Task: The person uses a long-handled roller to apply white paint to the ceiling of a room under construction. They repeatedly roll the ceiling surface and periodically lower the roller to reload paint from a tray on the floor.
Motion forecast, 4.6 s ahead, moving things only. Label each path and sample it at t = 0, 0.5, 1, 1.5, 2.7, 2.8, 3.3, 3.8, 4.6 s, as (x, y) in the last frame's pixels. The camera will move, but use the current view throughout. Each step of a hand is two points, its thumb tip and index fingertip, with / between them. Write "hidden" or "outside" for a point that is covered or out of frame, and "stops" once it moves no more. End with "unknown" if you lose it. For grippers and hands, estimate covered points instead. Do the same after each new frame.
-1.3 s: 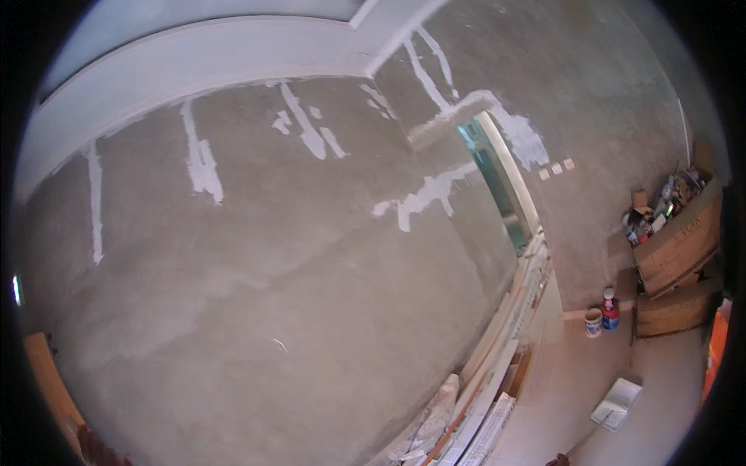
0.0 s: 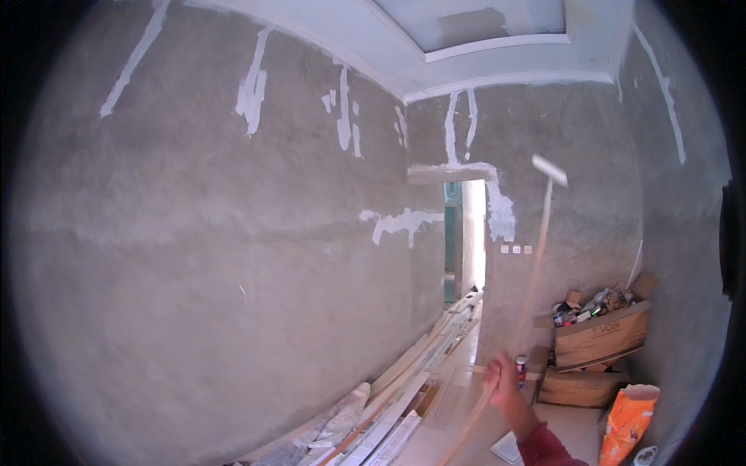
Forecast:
paint roller on long wooden pole: (527, 312) (481, 227) (502, 224) (495, 213) (458, 207) (457, 203) (445, 179) (425, 155) (367, 155)
left hand: outside outside (468, 424)/(462, 431) (484, 344)/(479, 361) (450, 252)/(448, 262) (449, 245)/(448, 255) (446, 208)/(446, 218) (428, 191)/(429, 201) (347, 229)/(339, 234)
right hand: (498, 351)/(500, 364) (474, 240)/(467, 237) (489, 266)/(491, 282) (491, 210)/(490, 221) (456, 170)/(456, 174) (456, 166)/(456, 171) (452, 138)/(450, 139) (440, 114)/(435, 111) (380, 113)/(378, 105)

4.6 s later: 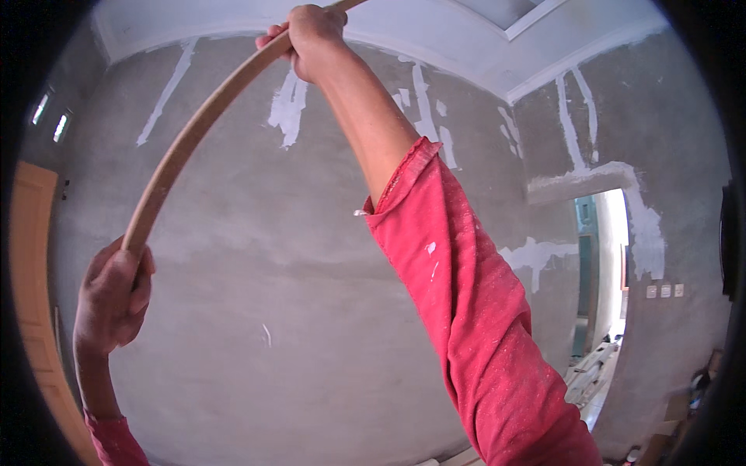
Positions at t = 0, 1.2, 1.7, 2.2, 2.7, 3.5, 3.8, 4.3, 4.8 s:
paint roller on long wooden pole: (239, 79) (447, 76) (402, 39) (201, 1) outside (376, 33) (338, 51) (308, 40) (393, 61)
left hand: (128, 250)/(140, 263) (427, 145)/(376, 173) (382, 64)/(326, 103) (111, 51)/(84, 119) (176, 25)/(130, 97) (342, 52)/(296, 83) (291, 81)/(253, 118) (242, 82)/(205, 135) (361, 91)/(312, 126)
right hand: (313, 14)/(328, 15) (464, 35)/(458, 35) (419, 18)/(421, 21) outside outside (387, 13)/(388, 16) (354, 27)/(358, 31) (326, 16)/(343, 21) (400, 35)/(401, 39)

